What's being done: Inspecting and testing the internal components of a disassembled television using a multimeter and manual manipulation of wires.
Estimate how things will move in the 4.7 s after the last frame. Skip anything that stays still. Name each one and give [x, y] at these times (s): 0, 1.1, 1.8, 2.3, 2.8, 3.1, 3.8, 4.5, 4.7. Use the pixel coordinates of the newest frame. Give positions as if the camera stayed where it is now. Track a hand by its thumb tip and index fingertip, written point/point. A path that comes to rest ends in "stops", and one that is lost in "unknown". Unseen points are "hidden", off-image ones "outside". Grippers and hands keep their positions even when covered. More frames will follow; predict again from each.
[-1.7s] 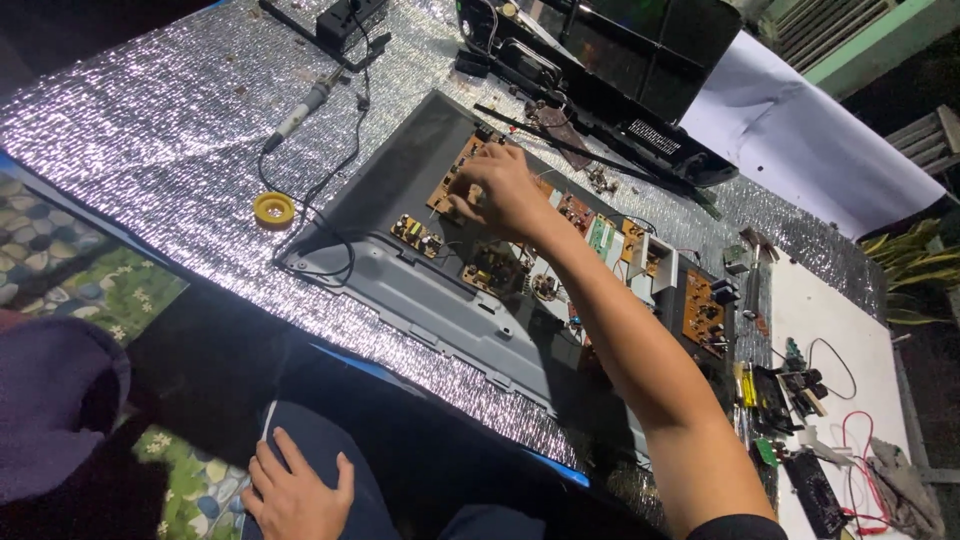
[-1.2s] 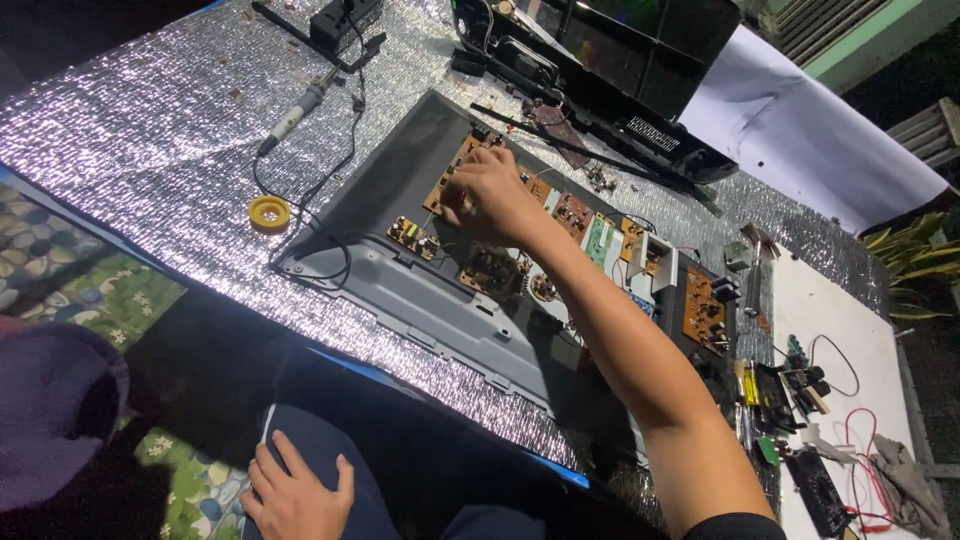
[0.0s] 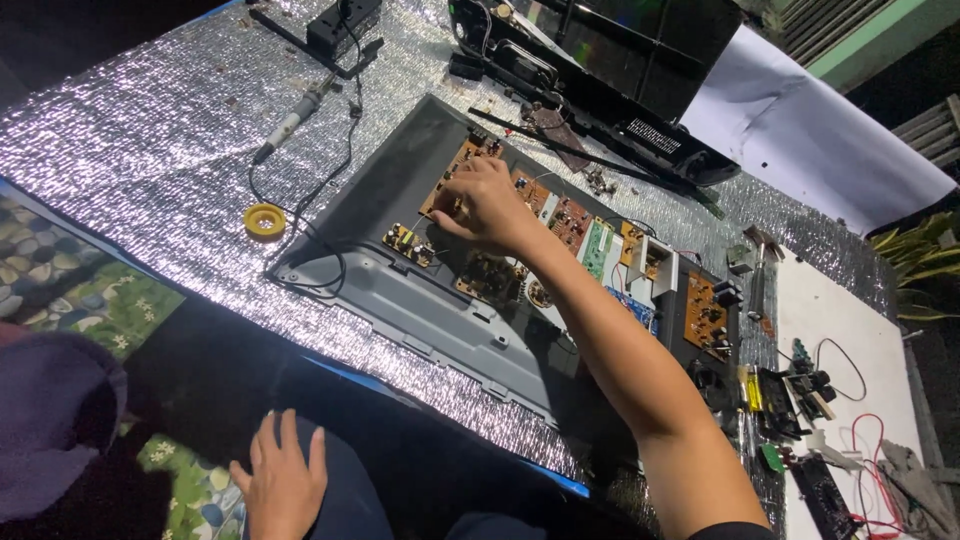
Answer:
thin white wire: hidden hidden hidden hidden [483, 185] [476, 185] [485, 178] [472, 200] [469, 206]
left hand: [319, 431]/[294, 417] [332, 445]/[288, 414] stops
right hand: [435, 219]/[445, 217] [430, 224]/[417, 209] [422, 219]/[417, 203] [448, 207]/[444, 191] [486, 190]/[479, 183] [477, 190]/[470, 186] [489, 182]/[498, 160] [471, 203]/[474, 199] [470, 213]/[474, 201]

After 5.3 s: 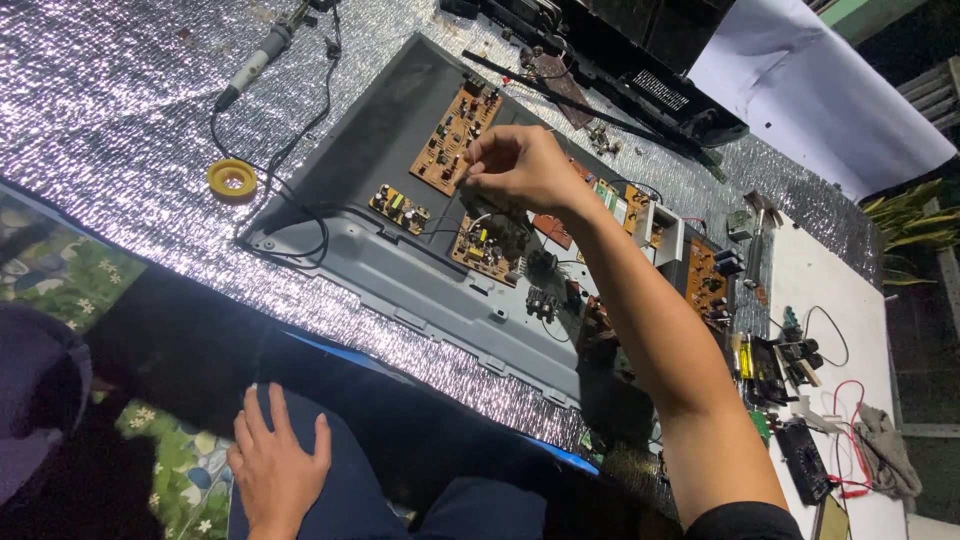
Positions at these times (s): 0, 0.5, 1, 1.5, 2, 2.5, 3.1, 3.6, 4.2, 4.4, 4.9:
thin white wire: [463, 171] [466, 169] [467, 179] [466, 165] [458, 170] [448, 189] stops
right hand: [467, 182]/[469, 165] [467, 173]/[465, 158] [468, 191]/[469, 179] [470, 173]/[468, 157] [465, 182]/[460, 163] [445, 190]/[447, 188] [446, 194]/[452, 196] [448, 195]/[457, 200] [515, 188]/[510, 170] [518, 227]/[515, 209] [497, 269]/[500, 252]

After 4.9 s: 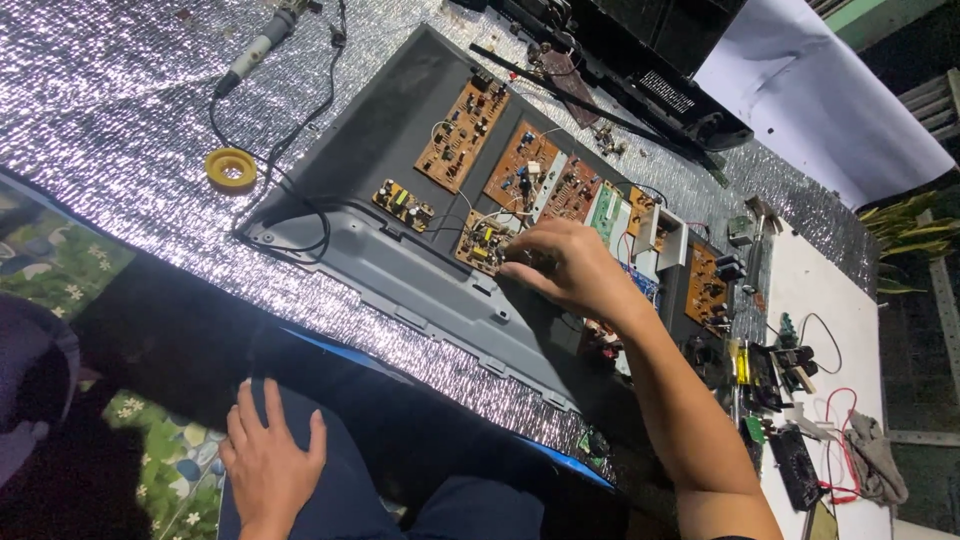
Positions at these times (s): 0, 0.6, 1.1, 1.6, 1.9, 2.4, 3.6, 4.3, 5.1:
thin white wire: [459, 192] [459, 192] [459, 192] [448, 179] [438, 178] [459, 186] [476, 188] [477, 189] [466, 201]
right hand: [502, 271]/[505, 254] [498, 273]/[503, 254] [486, 175]/[485, 164] [447, 182]/[458, 177] [432, 188]/[450, 183] [452, 193]/[460, 194] [471, 201]/[484, 200] [479, 201]/[486, 203] [521, 196]/[514, 162]

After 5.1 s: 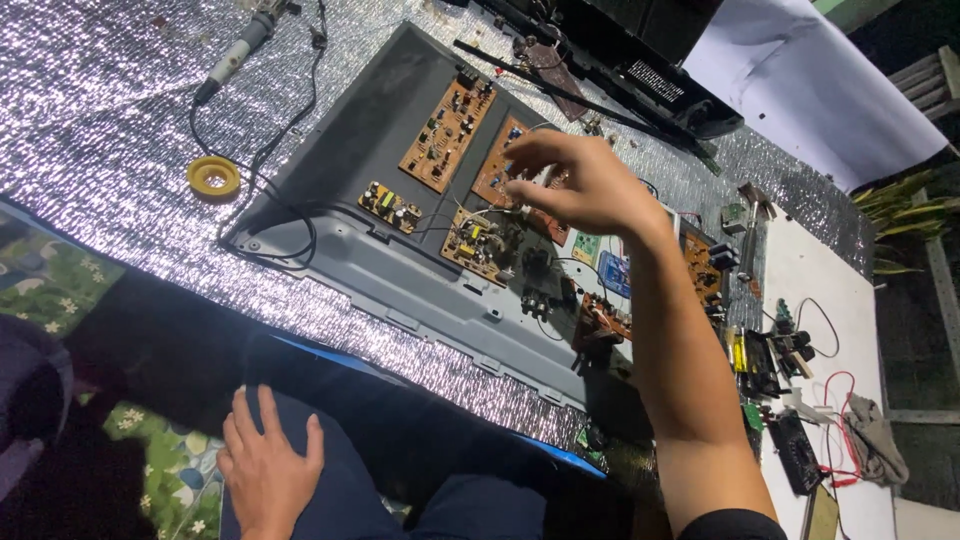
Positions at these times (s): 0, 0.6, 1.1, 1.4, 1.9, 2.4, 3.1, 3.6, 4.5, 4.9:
left hand: [312, 421]/[262, 390] [332, 417]/[247, 385] [334, 419]/[248, 390] [326, 426]/[235, 405] [341, 426]/[252, 400] [340, 427]/[254, 399] [341, 423]/[260, 399] [346, 422]/[262, 396] [338, 426]/[252, 401] [340, 427]/[255, 400]
right hand: [508, 193]/[500, 159] outside outside/[505, 537] outside outside [575, 381]/[584, 350] [544, 339]/[571, 300] [635, 341]/[647, 306] [536, 275]/[541, 253] [542, 279]/[549, 245]

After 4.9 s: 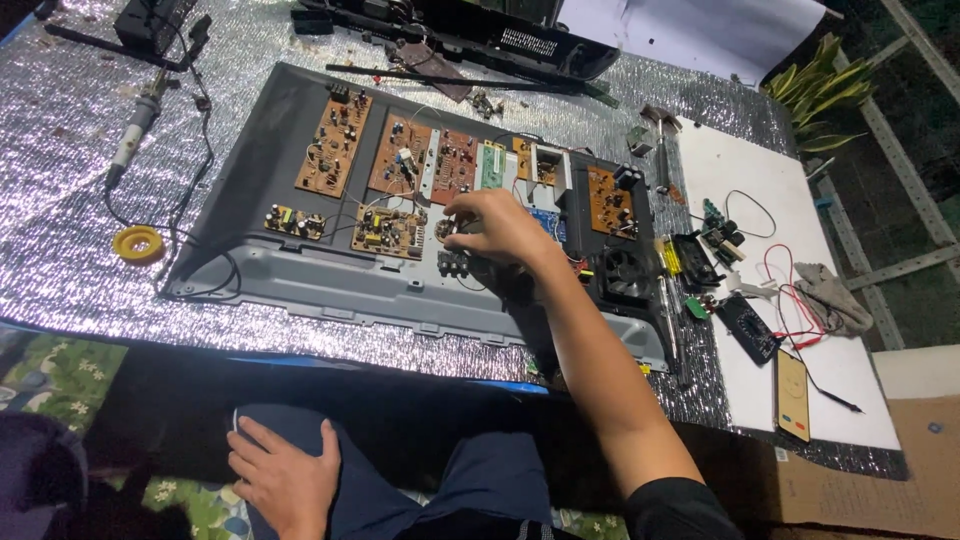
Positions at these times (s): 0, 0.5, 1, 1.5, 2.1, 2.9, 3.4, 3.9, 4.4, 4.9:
right hand: [447, 244]/[447, 215] [487, 216]/[485, 198] [488, 212]/[481, 200] [478, 227]/[471, 219] [478, 244]/[472, 205] [486, 248]/[481, 207] [456, 277]/[451, 243] [447, 277]/[445, 255] [442, 279]/[440, 255] [437, 276]/[437, 242]

